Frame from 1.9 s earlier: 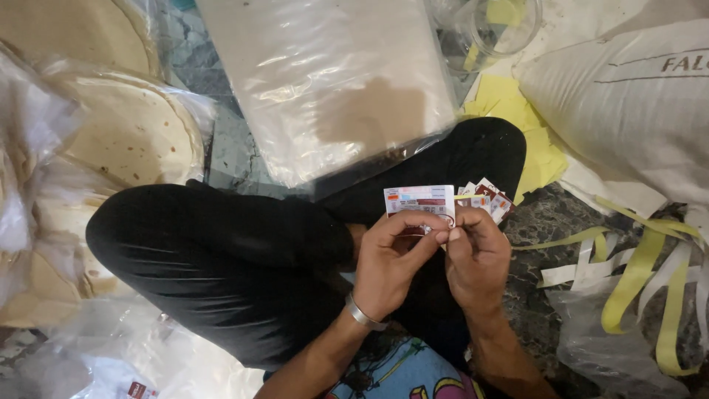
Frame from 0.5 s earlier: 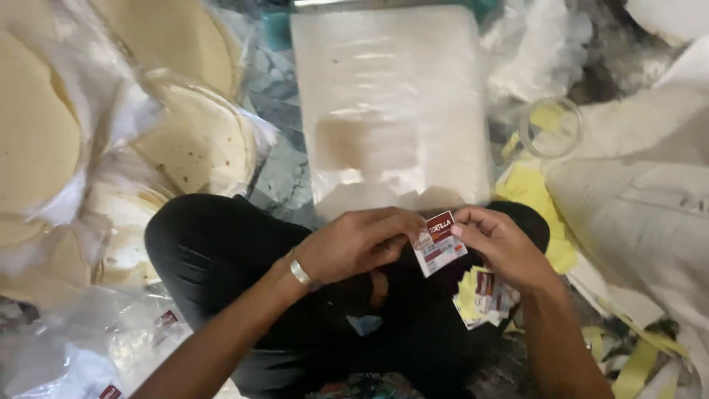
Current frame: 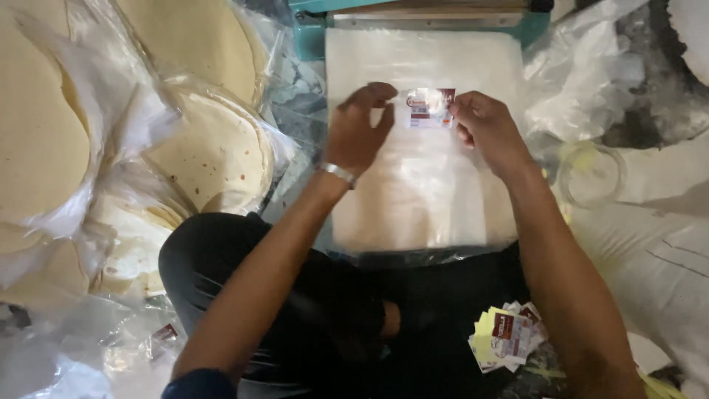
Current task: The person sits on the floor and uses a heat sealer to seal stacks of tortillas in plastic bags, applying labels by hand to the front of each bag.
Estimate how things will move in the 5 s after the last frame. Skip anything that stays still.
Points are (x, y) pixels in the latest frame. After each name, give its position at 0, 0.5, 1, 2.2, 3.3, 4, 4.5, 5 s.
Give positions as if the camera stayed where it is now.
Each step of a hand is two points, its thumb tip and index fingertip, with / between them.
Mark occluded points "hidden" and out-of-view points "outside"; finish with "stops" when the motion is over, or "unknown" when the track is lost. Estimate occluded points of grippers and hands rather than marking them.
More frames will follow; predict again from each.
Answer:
red and white tortilla label: (430, 107) (434, 101) (432, 106) (436, 77) (432, 77) (432, 77) (242, 228) hidden
clear plastic bag: (424, 139) (424, 139) (421, 142) (424, 130) (422, 131) (421, 137) (232, 270) hidden
bunch of yellow-backed tortilla labels: (506, 336) (506, 336) (506, 336) (506, 336) (506, 336) (506, 336) (487, 345) (484, 336)
left hand: (391, 106)/(391, 91) (418, 115)/(418, 85) (399, 101)/(382, 59) (411, 119)/(397, 74) (408, 119)/(395, 73) (427, 190)/(428, 183) (131, 360)/(132, 334) outside
right hand: (455, 107)/(453, 116) (451, 101)/(459, 98) (482, 94)/(503, 64) (446, 109)/(471, 63) (532, 47)/outside (554, 36)/outside (502, 342)/(499, 311) (492, 367)/(494, 343)

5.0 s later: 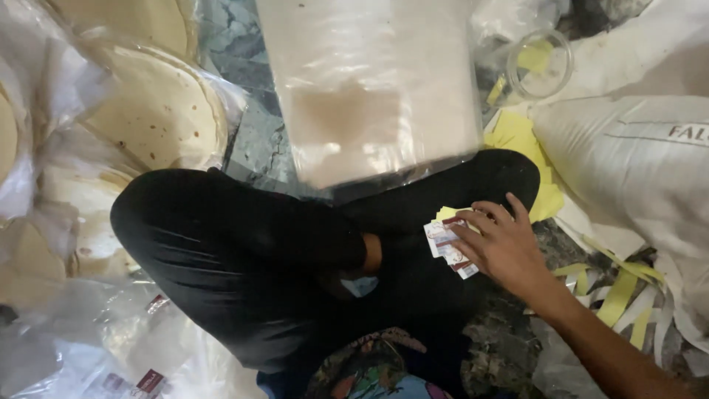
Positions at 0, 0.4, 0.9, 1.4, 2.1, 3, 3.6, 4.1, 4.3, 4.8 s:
red and white tortilla label: hidden hidden (494, 221) (423, 239) (430, 243) (498, 206) (391, 173) (396, 139) (401, 116) (357, 7)
bunch of yellow-backed tortilla labels: (456, 239) (466, 237) (478, 239) (456, 236) stops
left hand: (131, 382)/(111, 369) (362, 286)/(359, 259) (494, 256)/(497, 230) (450, 261)/(445, 249) (456, 262)/(452, 253) (497, 255)/(494, 229) (384, 190)/(380, 184) (391, 173)/(387, 163) (372, 129)/(343, 91) (338, 13)/outside
right hand: (455, 246)/(454, 225) (485, 236)/(489, 204) (515, 230)/(514, 221) (458, 264)/(449, 258) (453, 261)/(449, 260) (510, 241)/(502, 239) (591, 214)/(600, 214) (398, 166)/(407, 141) (426, 115)/(427, 113) outside

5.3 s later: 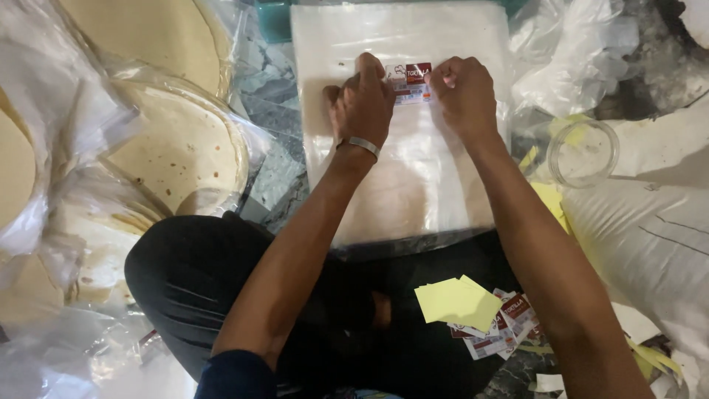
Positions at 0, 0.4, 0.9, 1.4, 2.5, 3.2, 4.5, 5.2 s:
red and white tortilla label: (409, 84) (409, 89) (404, 91) (425, 68) (424, 67) (412, 61) stops
left hand: (387, 81)/(377, 74) (388, 104)/(385, 68) (334, 63)/(329, 47) (389, 125)/(373, 75) (386, 126)/(366, 77) (376, 121)/(357, 71) (367, 120)/(347, 71) (369, 120)/(350, 69)
right hand: (431, 76)/(435, 79) (420, 99)/(424, 60) (472, 82)/(482, 68) (421, 106)/(448, 58) (429, 108)/(456, 45) outside (340, 29)/(333, 2) outside

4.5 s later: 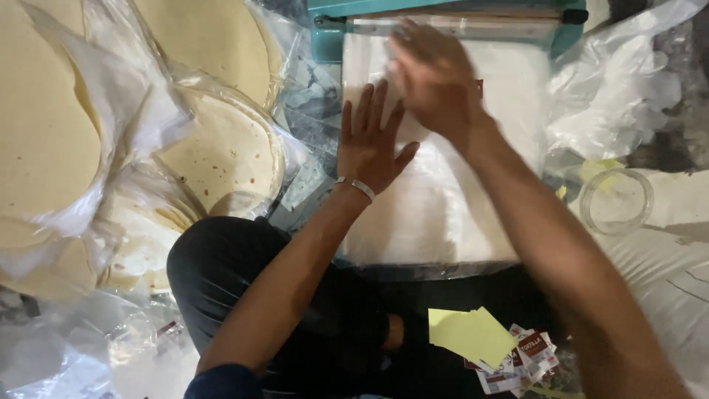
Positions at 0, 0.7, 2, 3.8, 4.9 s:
bunch of yellow-backed tortilla labels: (492, 348) (492, 348) (492, 348) (496, 388) outside
left hand: (413, 145)/(401, 97) (415, 145)/(405, 96) (446, 232)/(450, 191) outside outside
right hand: (403, 59)/(399, 33) (643, 36)/(638, 34) (598, 58)/outside (489, 396)/(493, 369) outside/(496, 392)

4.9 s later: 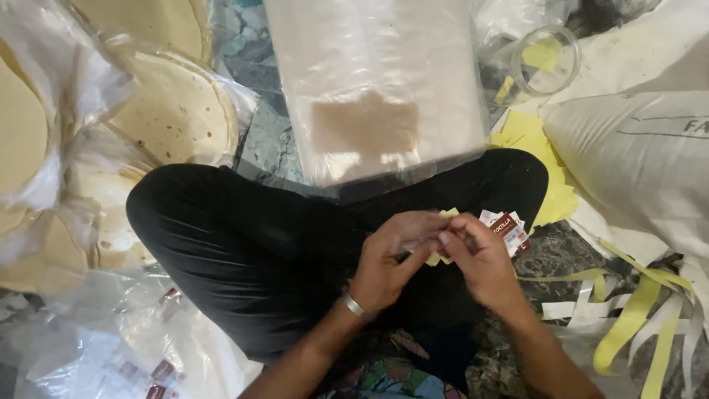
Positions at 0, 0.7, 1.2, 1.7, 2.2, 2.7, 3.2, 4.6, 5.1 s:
red and white tortilla label: (439, 231) (423, 218) (431, 217) (432, 211) (461, 209) (431, 134) (414, 42) (360, 13) (354, 14)
left hand: (437, 261)/(450, 233) (436, 245)/(440, 234) (445, 241)/(448, 232) (447, 238)/(450, 228) (435, 231)/(431, 220) (418, 173)/(411, 160) (344, 70)/(322, 19) (339, 29)/outside (343, 33)/outside
right hand: (448, 238)/(443, 233) (449, 249)/(446, 238) (453, 242)/(450, 232) (458, 245)/(453, 234) (546, 212)/(538, 216) (435, 170)/(436, 160) (425, 66)/(424, 66) (377, 16)/(382, 31) (376, 28)/outside

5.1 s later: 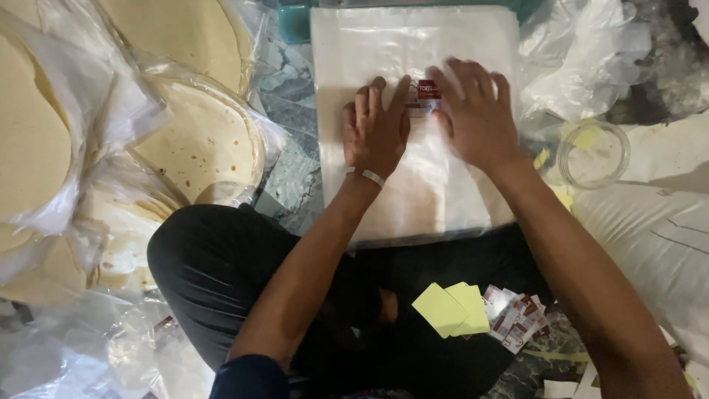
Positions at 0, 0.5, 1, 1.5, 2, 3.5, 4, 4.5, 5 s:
red and white tortilla label: (421, 98) (424, 97) (411, 81) (425, 62) (422, 59) stops
left hand: (406, 113)/(405, 76) (357, 59)/(360, 20) (339, 38)/(321, 24) (402, 120)/(391, 72) (402, 122)/(389, 71) (394, 124)/(386, 71) (395, 124)/(388, 69) (392, 123)/(382, 71) (389, 123)/(379, 72)
right hand: (440, 112)/(447, 77) (485, 78)/(491, 69) (420, 116)/(441, 65) (420, 110)/(448, 62) (419, 110)/(444, 57) (487, 5)/(494, 0) unknown

